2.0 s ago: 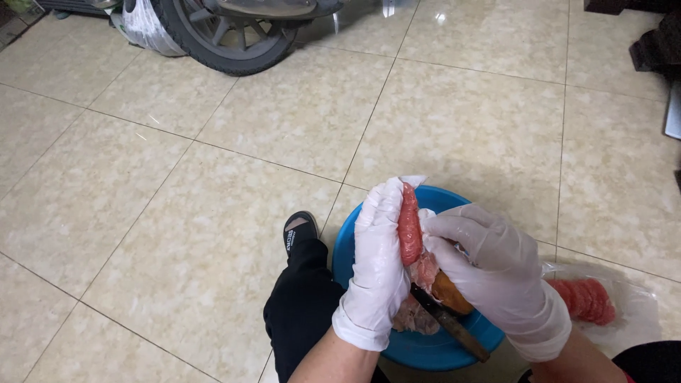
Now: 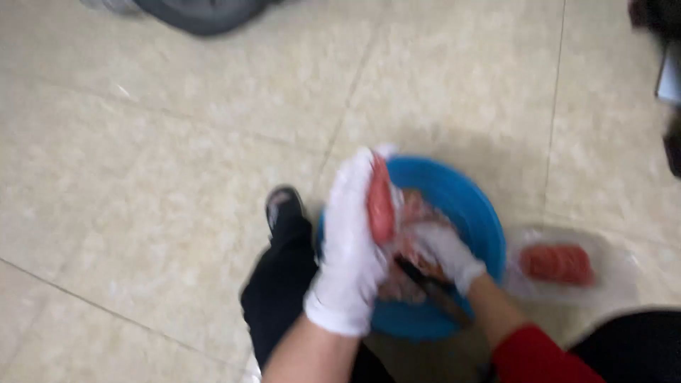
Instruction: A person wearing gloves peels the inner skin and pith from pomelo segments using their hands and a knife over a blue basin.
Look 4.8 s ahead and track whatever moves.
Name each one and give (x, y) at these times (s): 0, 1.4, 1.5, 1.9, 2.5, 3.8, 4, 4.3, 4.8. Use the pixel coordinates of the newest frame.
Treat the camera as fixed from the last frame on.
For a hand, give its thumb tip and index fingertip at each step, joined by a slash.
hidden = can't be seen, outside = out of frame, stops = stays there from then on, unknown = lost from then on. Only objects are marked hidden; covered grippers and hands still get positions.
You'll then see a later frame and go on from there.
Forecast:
peeled red pomelo segment: (381, 200) (395, 222) (390, 224) (392, 219) (433, 227) (551, 281) (541, 273) (535, 272) hidden
left hand: (361, 150)/(367, 158) (385, 173)/(388, 179) (378, 173)/(383, 177) (373, 172)/(390, 168) (436, 194)/(440, 189) (445, 208)/(461, 194) (445, 203)/(460, 189) (439, 193)/(449, 180) (375, 178)/(383, 169)
right hand: (415, 237)/(408, 236) (468, 226)/(455, 223) (468, 221)/(460, 223) (426, 218)/(417, 216) (430, 233)/(427, 213) (555, 291)/(556, 283) (543, 282)/(547, 274) (535, 281)/(534, 274) (591, 262)/(597, 266)

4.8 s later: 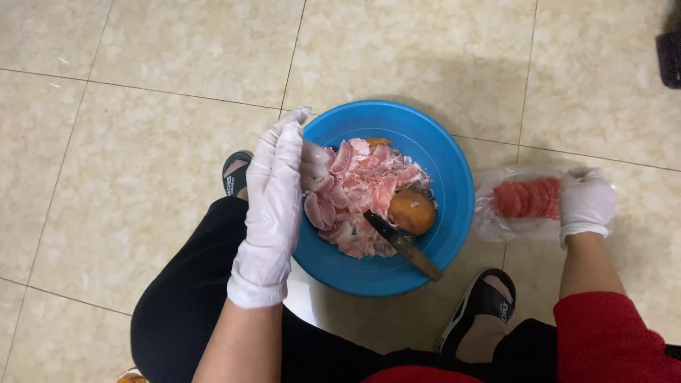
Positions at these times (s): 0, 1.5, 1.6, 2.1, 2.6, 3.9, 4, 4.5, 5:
knife with dark blade and wooden handle: (402, 245) (426, 212) (428, 208) (439, 205) (458, 304) (428, 342) (422, 343) (431, 334) (434, 332)
pink pomelo segment with membrane: (342, 157) hidden hidden (349, 143) (344, 188) (337, 229) (335, 230) (353, 242) (380, 246)
left hand: (292, 131)/(307, 115) (348, 144)/(349, 135) (349, 146)/(348, 133) (331, 121)/(347, 110) (320, 155)/(351, 148) (305, 200)/(347, 183) (309, 206)/(347, 189) (315, 214)/(355, 206) (341, 218)/(377, 203)
right hand: (569, 174)/(575, 176) (423, 215)/(422, 192) (429, 210)/(425, 187) (446, 221)/(434, 184) (460, 314)/(454, 240) (411, 343)/(422, 271) (406, 340)/(418, 272) (414, 335)/(432, 262) (415, 328)/(437, 268)

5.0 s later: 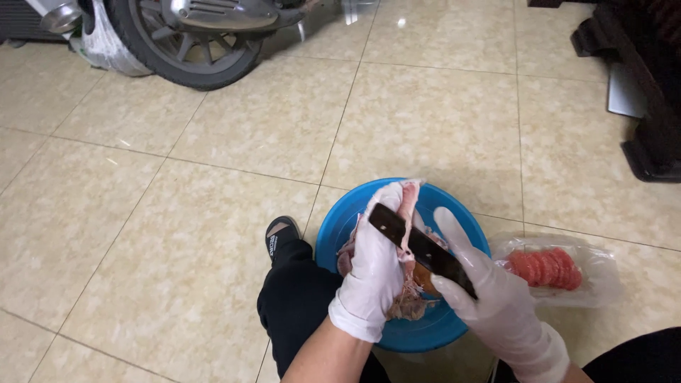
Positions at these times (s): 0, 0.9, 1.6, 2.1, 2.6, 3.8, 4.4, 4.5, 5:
knife with dark blade and wooden handle: (449, 269) (453, 284) (457, 271) (456, 268) (462, 266) (456, 245) (485, 215) (491, 209) (489, 209)
pink pomelo segment with membrane: (408, 215) (399, 212) (409, 222) (408, 223) (410, 232) (427, 250) (430, 236) (433, 237) (436, 258)
left hand: (384, 189)/(405, 184) (378, 195)/(404, 186) (385, 189)/(415, 203) (387, 191)/(419, 193) (389, 195)/(419, 203) (413, 204)/(436, 228) (423, 199)/(452, 200) (425, 204)/(451, 204) (438, 227)/(455, 236)
right hand: (435, 285)/(447, 223) (444, 300)/(451, 231) (443, 287)/(458, 224) (444, 281)/(457, 218) (446, 284)/(462, 220) (447, 262)/(442, 203) (497, 216)/(462, 210) (501, 209)/(465, 200) (500, 217)/(463, 198)

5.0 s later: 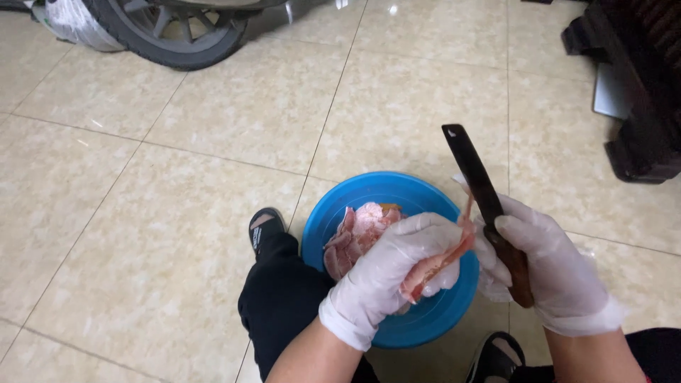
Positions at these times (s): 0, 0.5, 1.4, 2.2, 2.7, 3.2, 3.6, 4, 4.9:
knife with dark blade and wooden handle: (492, 213) (438, 255) (399, 286) (422, 303) stops
pink pomelo segment with membrane: (437, 264) (399, 246) (417, 199) (393, 213) (388, 220) (398, 223) (397, 198) (412, 218) (369, 199)
left hand: (440, 231)/(458, 241) (394, 210)/(411, 213) (411, 202)/(415, 179) (373, 187)/(387, 173) (369, 193)/(388, 182) (382, 197)/(395, 185) (413, 201)/(407, 174) (401, 199)/(411, 185) (348, 180)/(351, 154)
right hand: (504, 222)/(464, 199) (422, 229)/(425, 259) (407, 296)/(406, 266) (404, 217)/(403, 199) (414, 218)/(407, 220) (419, 212)/(411, 216) (419, 208)/(408, 210) (423, 209)/(418, 214) (395, 214)/(394, 231)

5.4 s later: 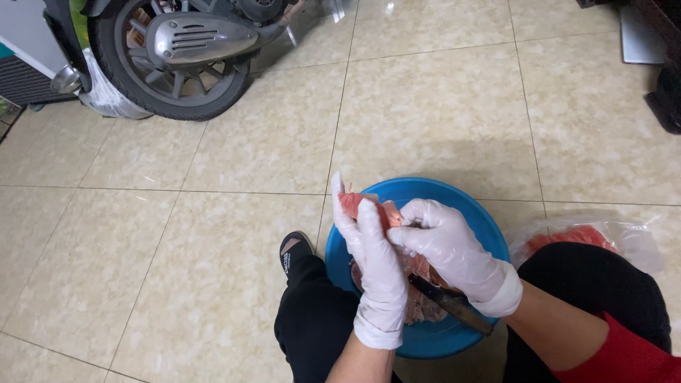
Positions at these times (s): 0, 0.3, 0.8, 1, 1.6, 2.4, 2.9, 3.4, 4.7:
pink pomelo segment with membrane: (375, 214) (378, 214) (380, 218) (380, 219) (382, 224) (377, 201) (405, 223) (413, 217) (420, 232)
left hand: (362, 204)/(333, 185) (361, 195)/(334, 175) (367, 192)/(357, 170) (371, 190)/(361, 168) (372, 198)/(373, 174) (385, 193)/(369, 181) (399, 200)/(400, 186) (402, 209)/(405, 188) (411, 218)/(415, 198)
right hand: (394, 234)/(395, 229) (408, 232)/(409, 224) (410, 212)/(408, 203) (418, 231)/(404, 179) (438, 220)/(415, 164) (388, 222)/(383, 188) (426, 195)/(420, 178) (434, 207)/(424, 191) (444, 209)/(434, 203)

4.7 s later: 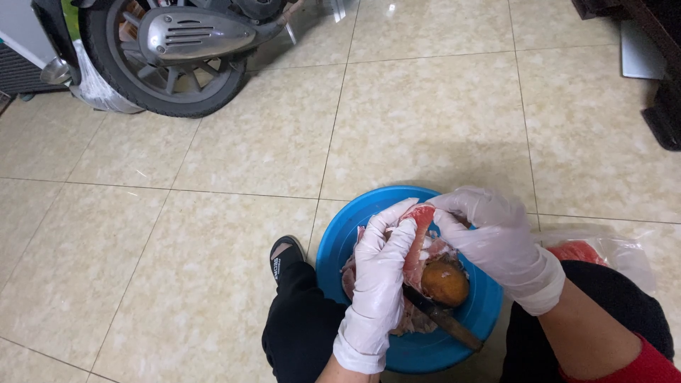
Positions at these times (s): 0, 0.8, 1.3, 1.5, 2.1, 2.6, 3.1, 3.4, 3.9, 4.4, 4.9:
pink pomelo segment with membrane: (417, 239) (414, 244) (417, 242) (418, 240) (422, 243) (422, 245) (432, 226) (419, 248) (374, 232) (388, 229) (398, 232)
left hand: (408, 224)/(413, 204) (401, 223)/(412, 205) (405, 225)/(410, 202) (400, 225)/(413, 206) (404, 226)/(418, 209) (408, 224)/(422, 214) (428, 230)/(431, 206) (396, 228)/(408, 207) (336, 203)/(343, 189) (364, 203)/(358, 187) (375, 203)/(372, 188)
right hand: (442, 217)/(432, 210) (435, 227)/(428, 220) (439, 226)/(433, 226) (445, 227)/(434, 223) (441, 219)/(430, 203) (450, 221)/(444, 211) (448, 228)/(440, 219) (439, 231)/(429, 224) (407, 245)/(407, 232) (402, 249)/(398, 241) (420, 239)/(417, 232)

